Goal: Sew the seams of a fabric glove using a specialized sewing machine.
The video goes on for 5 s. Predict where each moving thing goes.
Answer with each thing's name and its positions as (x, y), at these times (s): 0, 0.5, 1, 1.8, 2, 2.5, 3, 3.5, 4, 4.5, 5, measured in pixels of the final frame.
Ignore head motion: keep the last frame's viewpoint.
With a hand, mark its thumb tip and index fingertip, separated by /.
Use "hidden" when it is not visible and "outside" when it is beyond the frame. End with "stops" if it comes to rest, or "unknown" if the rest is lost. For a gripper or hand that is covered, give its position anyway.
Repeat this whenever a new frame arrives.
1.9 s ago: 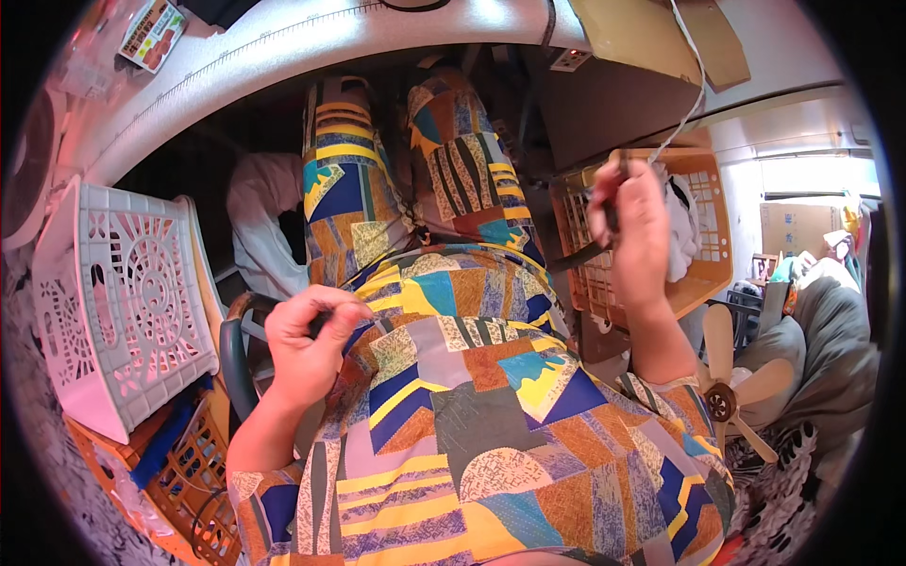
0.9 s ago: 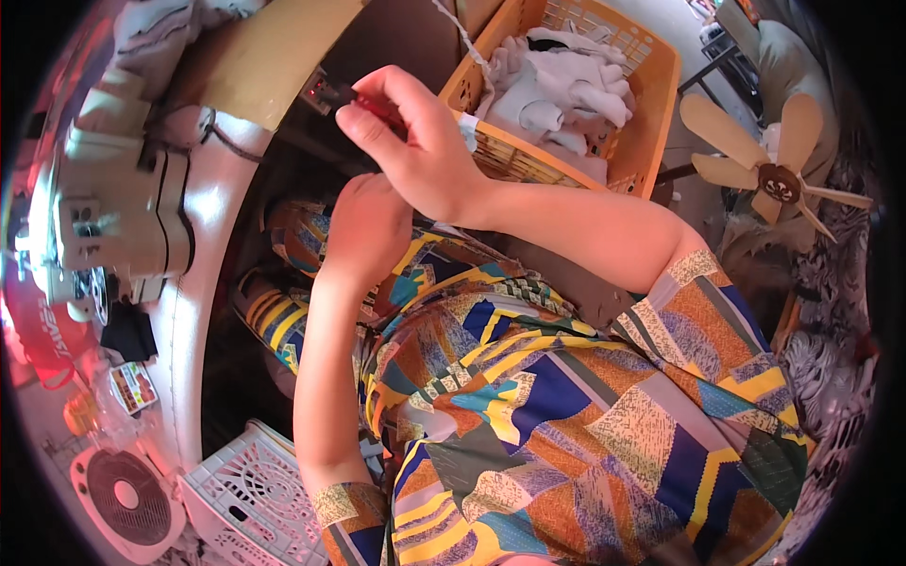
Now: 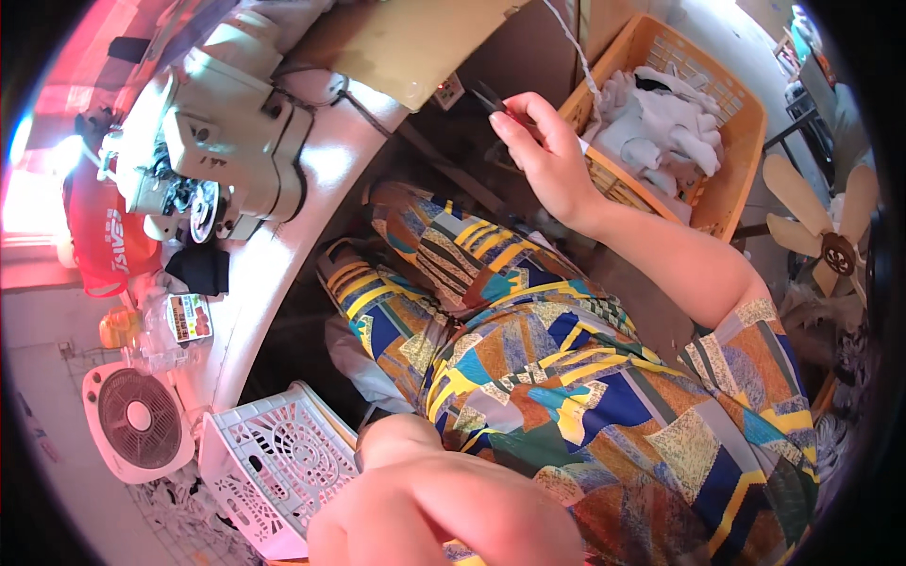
small red-handled thread snips: (498, 108) (498, 133) (513, 181) hidden hidden hidden hidden hidden hidden hidden hidden
left hand: outside outside outside outside outside outside outside outside outside outside (190, 560)/outside
right hand: (493, 120)/(497, 124) (494, 148)/(504, 143) (504, 206)/(517, 184) (511, 217)/(522, 183) (508, 217)/(517, 184) (505, 218)/(510, 184) (500, 220)/(506, 191) (503, 219)/(506, 191) (508, 213)/(507, 190) (498, 219)/(500, 193) (500, 218)/(501, 191)

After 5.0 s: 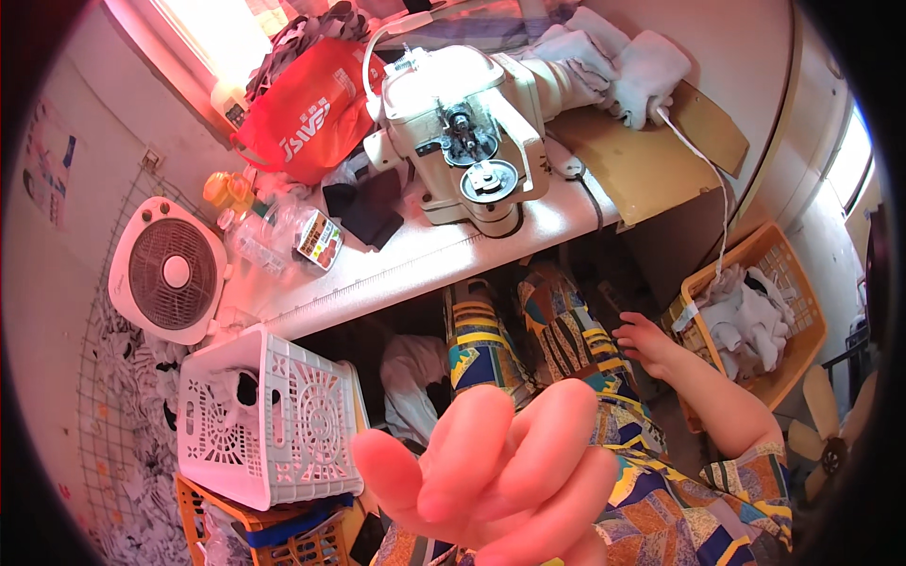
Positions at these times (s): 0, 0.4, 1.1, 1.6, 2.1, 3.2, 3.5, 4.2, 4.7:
left hand: (388, 451)/(444, 514) (411, 450)/(462, 515) outside outside outside outside outside (581, 529)/(582, 546) (624, 312)/(639, 301)

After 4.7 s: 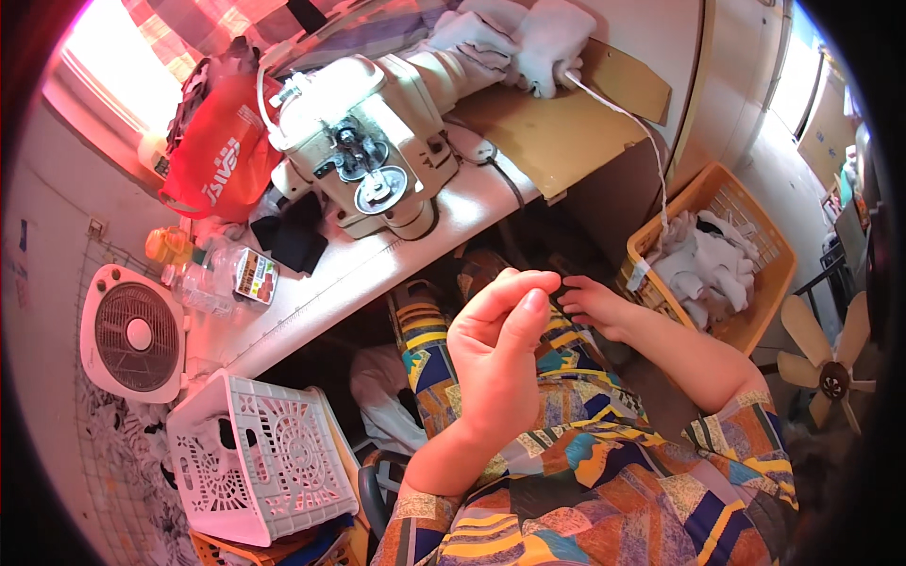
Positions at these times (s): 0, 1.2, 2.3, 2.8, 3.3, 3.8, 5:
left hand: (535, 297)/(551, 281) (328, 526)/(391, 540) (543, 455)/(508, 466) (502, 467)/(498, 499) (442, 482)/(464, 505) outside (276, 524)/(342, 532)
right hand: (561, 299)/(563, 284) (562, 300)/(562, 282) (562, 299)/(561, 283) (563, 298)/(562, 283) (561, 299)/(561, 283) (563, 299)/(562, 282) (571, 255)/(565, 225)

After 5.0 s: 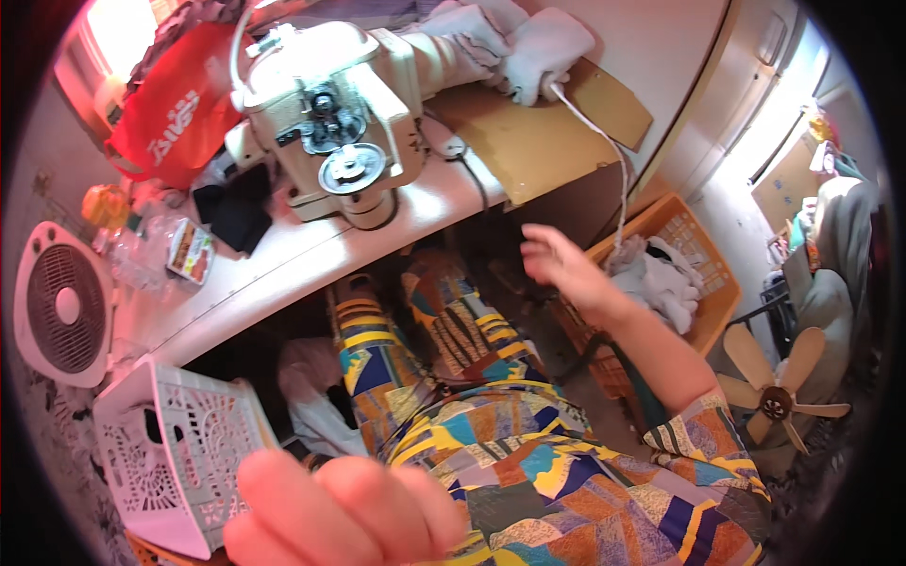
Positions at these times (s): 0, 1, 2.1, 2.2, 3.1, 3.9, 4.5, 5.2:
white fleece glove with black inner layer: (546, 48) (539, 114) (453, 317) (469, 323) (429, 336) (432, 343) (436, 331) (445, 386)
left hand: outside (436, 287)/(475, 282) (475, 353)/(457, 323) (463, 347)/(459, 324) (375, 313)/(371, 298) (419, 385)/(420, 356) (444, 372)/(421, 372) (424, 417)/(434, 376)
right hand: (529, 264)/(524, 232) (608, 119)/(588, 107) (499, 365)/(480, 339) (521, 321)/(539, 279) (486, 389)/(474, 310) (460, 360)/(445, 336) (468, 334)/(466, 314) (453, 364)/(434, 328)

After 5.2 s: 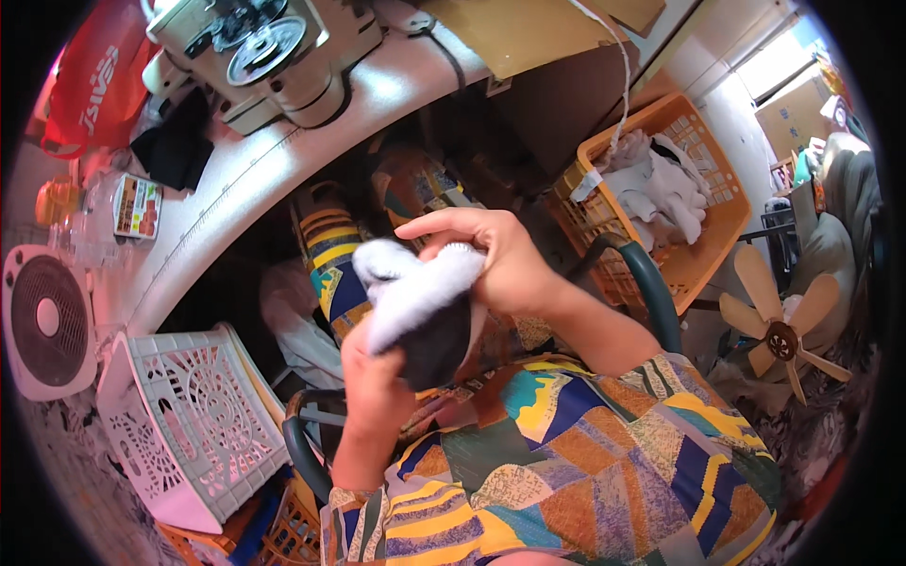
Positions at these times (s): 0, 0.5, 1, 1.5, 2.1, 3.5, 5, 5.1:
white fleece glove with black inner layer: (422, 308) (434, 325) (401, 303) (435, 258) (412, 281) (413, 304) (418, 279) (433, 274)
left hand: (399, 351)/(409, 297) (369, 312)/(403, 288) (395, 321)/(367, 346) (463, 291)/(446, 300) (386, 258)/(376, 224) (389, 292)/(376, 261) (408, 297)/(391, 286) (448, 317)/(440, 308)
right hand: (432, 278)/(405, 235) (473, 279)/(420, 258) (442, 296)/(435, 271) (428, 242)/(424, 220) (423, 324)/(367, 221) (431, 338)/(367, 255) (428, 302)/(420, 240) (440, 254)/(448, 227)

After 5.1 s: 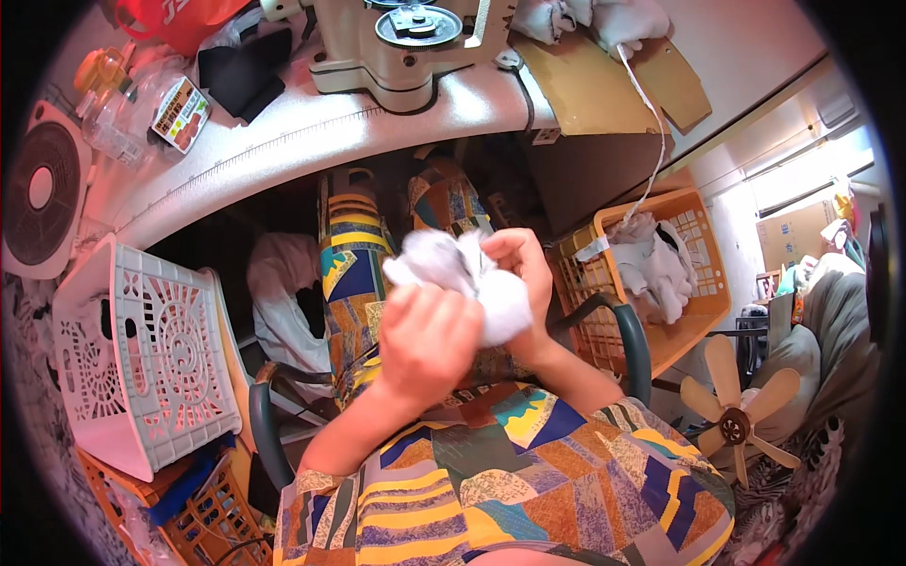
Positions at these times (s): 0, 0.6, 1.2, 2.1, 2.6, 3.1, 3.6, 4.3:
white fleece glove with black inner layer: (464, 280) (493, 281) (479, 290) (449, 232) (490, 231) (469, 234) (481, 272) (468, 276)
left hand: (469, 323)/(467, 312) (502, 329)/(502, 317) (443, 274)/(445, 248) (468, 300)/(472, 286) (471, 276)/(460, 252) (448, 279)/(449, 258) (474, 256)/(480, 229) (463, 246)/(464, 224)
right hand: (473, 266)/(488, 244) (495, 248)/(529, 201) (489, 310)/(454, 221) (473, 283)/(481, 262) (470, 254)/(484, 235) (469, 245)/(465, 179) (504, 276)/(493, 158) (497, 286)/(504, 157)

